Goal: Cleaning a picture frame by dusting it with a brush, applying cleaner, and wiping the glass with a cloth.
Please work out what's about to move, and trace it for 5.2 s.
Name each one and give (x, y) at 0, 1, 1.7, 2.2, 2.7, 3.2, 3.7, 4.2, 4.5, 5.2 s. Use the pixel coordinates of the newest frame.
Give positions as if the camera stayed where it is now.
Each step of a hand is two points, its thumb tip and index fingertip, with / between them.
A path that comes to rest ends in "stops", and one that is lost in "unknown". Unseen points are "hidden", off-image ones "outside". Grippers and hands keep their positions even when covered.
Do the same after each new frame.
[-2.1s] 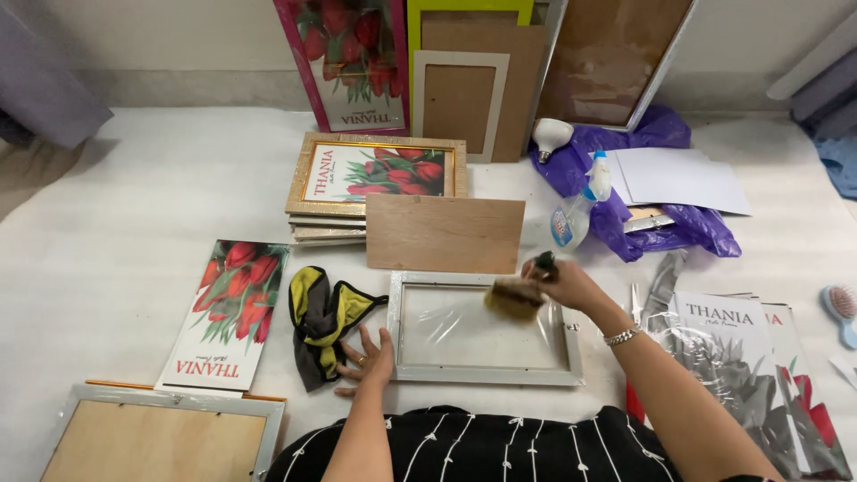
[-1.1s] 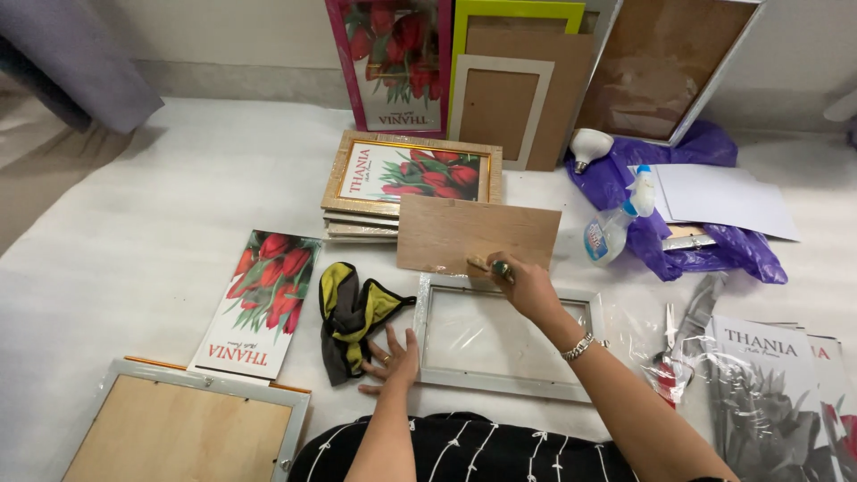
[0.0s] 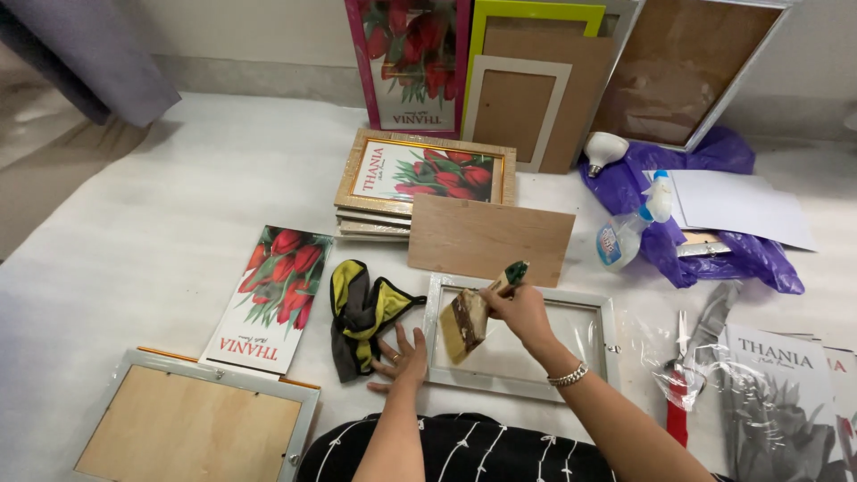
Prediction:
wide paintbrush with green-tipped handle: (477, 311) (549, 350) (609, 346) (573, 308) (530, 275) (486, 287) (471, 329) (464, 312) (508, 283) (458, 302)
right hand: (476, 295)/(491, 302) (550, 347)/(559, 344) (611, 341)/(615, 335) (571, 309)/(578, 303) (531, 294)/(531, 276) (485, 298)/(492, 282) (469, 313)/(478, 310) (459, 297)/(475, 308) (508, 292)/(507, 275) (463, 314)/(456, 300)

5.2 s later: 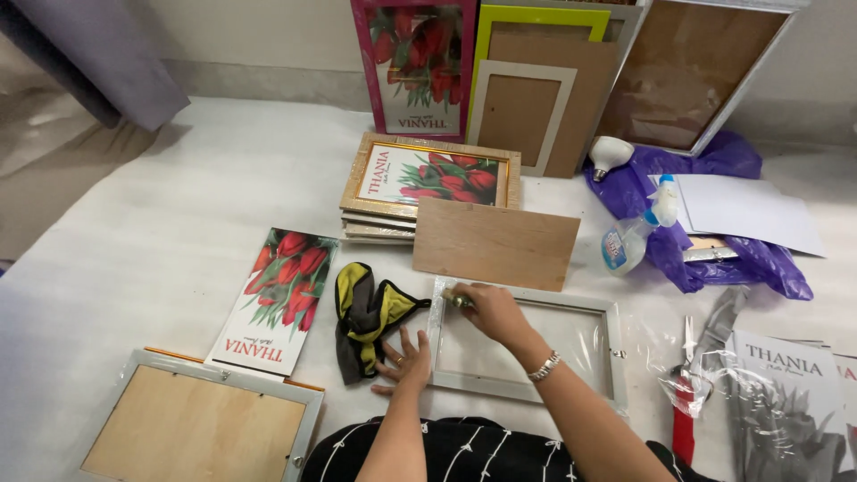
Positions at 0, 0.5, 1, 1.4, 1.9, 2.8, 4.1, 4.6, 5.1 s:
wide paintbrush with green-tipped handle: (458, 300) (582, 304) (443, 294) (599, 327) (485, 360) (491, 335) (591, 338) (621, 302) (447, 297)
right hand: (463, 312)/(456, 298) (581, 316)/(581, 301) (444, 305)/(440, 287) (588, 333)/(610, 332) (478, 359)/(483, 349) (489, 317)/(490, 309) (592, 329)/(593, 326) (607, 304)/(622, 295) (436, 305)/(446, 295)

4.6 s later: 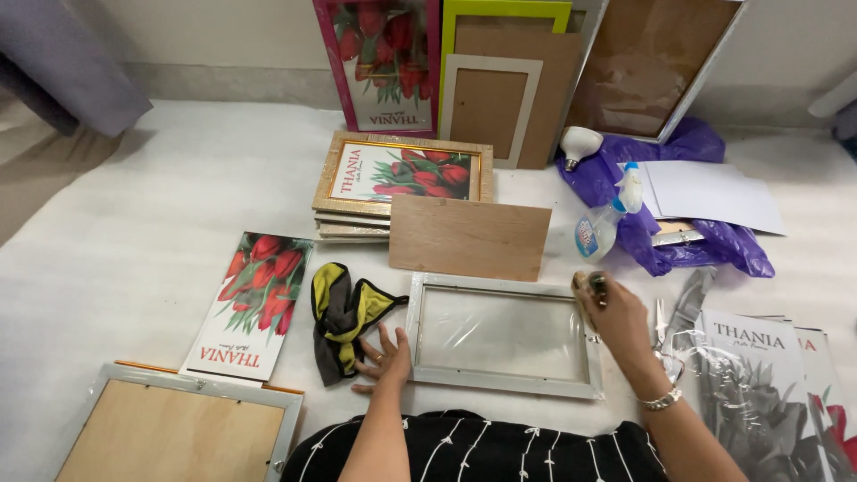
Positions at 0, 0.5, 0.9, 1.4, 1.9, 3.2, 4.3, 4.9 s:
wide paintbrush with green-tipped handle: (589, 288) (418, 293) (571, 294) (450, 298) (454, 335) (432, 332) (702, 294) (675, 290)
left hand: (397, 329)/(379, 328) (395, 328)/(377, 329) (397, 330)/(378, 330) (390, 332)/(374, 331) (392, 329)/(376, 328) (365, 339)/(369, 342) (374, 337)/(371, 341) (377, 337)/(377, 337)
right hand: (576, 291)/(590, 282) (409, 302)/(418, 291) (562, 299)/(574, 294) (448, 297)/(456, 287) (445, 335)/(454, 318) (435, 318)/(439, 315) (675, 312)/(664, 287) (620, 263)/(620, 262)

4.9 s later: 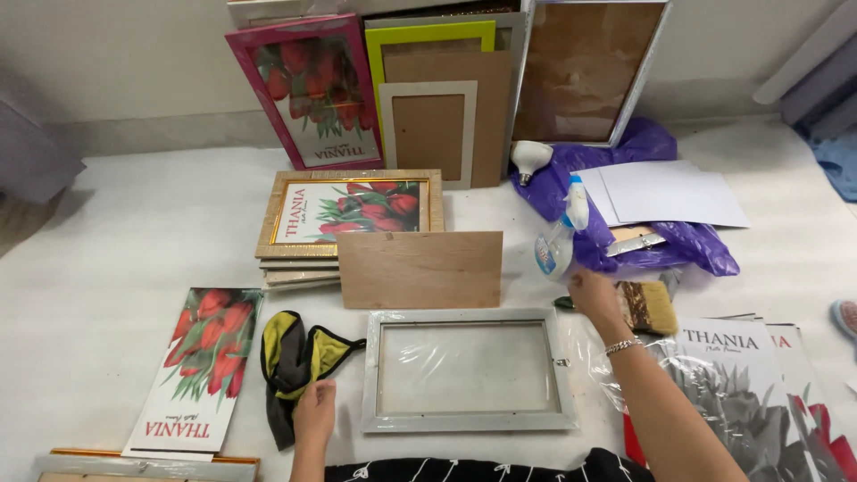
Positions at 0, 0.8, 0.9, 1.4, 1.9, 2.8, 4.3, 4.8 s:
clear spray bottle of cleaner: (560, 238) (570, 362) (580, 403) (542, 424) (577, 405) (550, 247) stops
yellow and dark gray cloth: (299, 366) (299, 366) (299, 366) (299, 366) (299, 366) (301, 363) (526, 357) (433, 356)
left hand: (330, 388)/(333, 387) (331, 386)/(333, 389) (333, 386)/(334, 388) (336, 383)/(336, 384) (338, 382)/(338, 380) (327, 386)/(322, 371) (361, 379)/(320, 383) (364, 380)/(317, 378)
right hand: (575, 284)/(575, 282) (556, 305)/(556, 294) (529, 357)/(536, 361) (484, 398)/(498, 394) (516, 369)/(535, 342) (550, 231)/(574, 220) (502, 377)/(512, 343) (401, 375)/(406, 356)

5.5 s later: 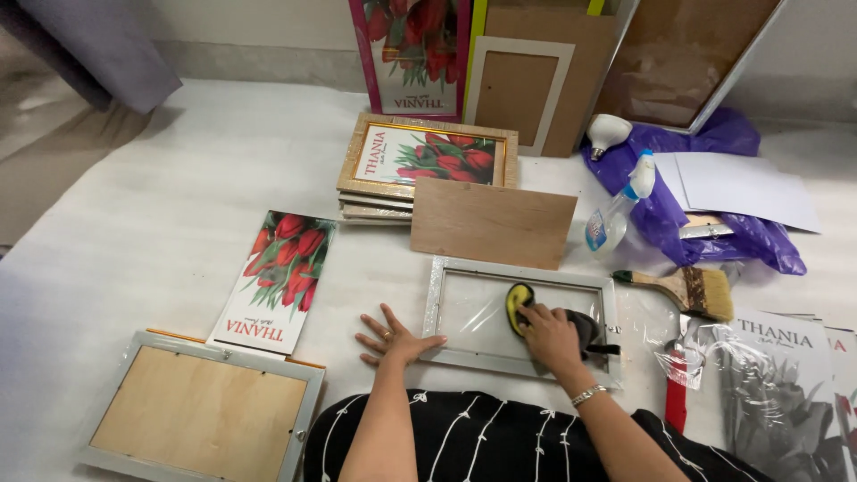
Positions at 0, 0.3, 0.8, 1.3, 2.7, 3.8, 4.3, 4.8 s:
yellow and dark gray cloth: (554, 320) (535, 322) (544, 329) (543, 329) (534, 297) (485, 308) (487, 324) (484, 303)
left hand: (446, 335)/(382, 305) (419, 324)/(391, 302) (444, 350)/(443, 346) (445, 343)/(445, 342) (421, 319)/(374, 313) stops
right hand: (524, 328)/(520, 311) (500, 335)/(502, 316) (511, 341)/(507, 323) (510, 341)/(507, 323) (495, 306)/(498, 295) (447, 320)/(444, 307) (450, 342)/(444, 323) (447, 310)/(442, 292)

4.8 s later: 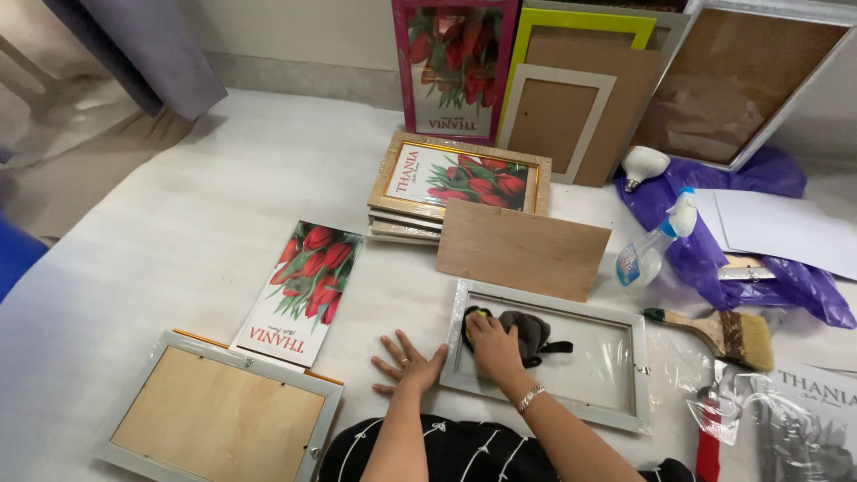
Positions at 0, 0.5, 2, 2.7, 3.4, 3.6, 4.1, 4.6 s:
yellow and dark gray cloth: (513, 333) (519, 310) (554, 331) (572, 338) (593, 350) (604, 396) (609, 358) (615, 357)
right hand: (474, 337)/(469, 318) (475, 310)/(473, 296) (512, 334)/(508, 323) (534, 340)/(530, 329) (558, 345)/(551, 329) (567, 404)/(555, 386) (579, 344)/(578, 332) (598, 335)/(602, 324)

